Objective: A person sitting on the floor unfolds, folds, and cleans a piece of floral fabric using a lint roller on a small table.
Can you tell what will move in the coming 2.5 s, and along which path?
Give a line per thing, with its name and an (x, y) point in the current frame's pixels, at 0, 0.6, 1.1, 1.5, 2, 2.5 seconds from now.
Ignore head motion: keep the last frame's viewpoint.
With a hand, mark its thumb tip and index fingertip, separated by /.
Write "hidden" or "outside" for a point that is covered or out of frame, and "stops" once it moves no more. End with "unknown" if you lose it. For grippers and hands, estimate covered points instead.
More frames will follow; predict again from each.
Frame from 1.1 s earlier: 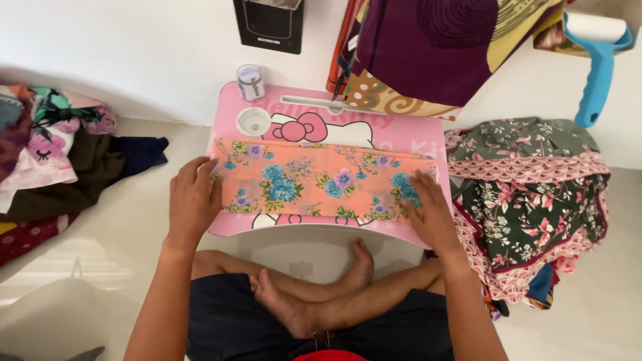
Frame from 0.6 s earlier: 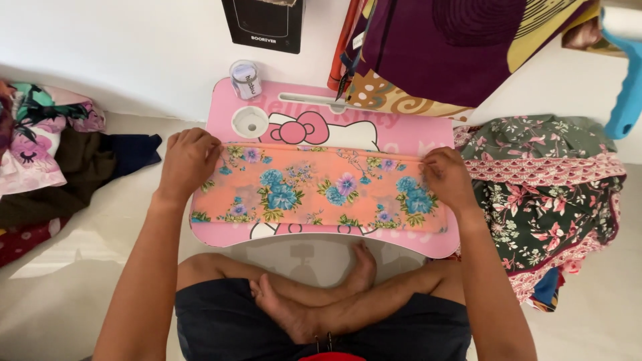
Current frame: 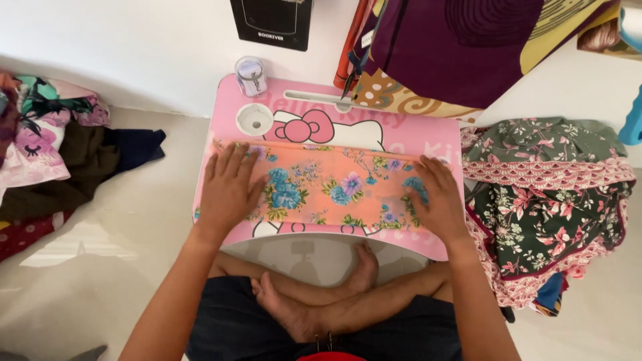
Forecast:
peach floral fabric: (326, 187) (329, 177) stops
blue-handled lint roller: (636, 75) (636, 75) (636, 75) outside (483, 166) (348, 207)
left hand: (263, 172)/(253, 149) (259, 172)/(229, 141) (244, 170)/(214, 134) (248, 164)/(218, 129) (254, 170)/(223, 138) (256, 170)/(224, 139)
right hand: (409, 185)/(416, 162) (399, 178)/(420, 150) (440, 165)/(451, 144) (626, 86)/outside (481, 195)/(504, 174) (374, 221)/(361, 202)

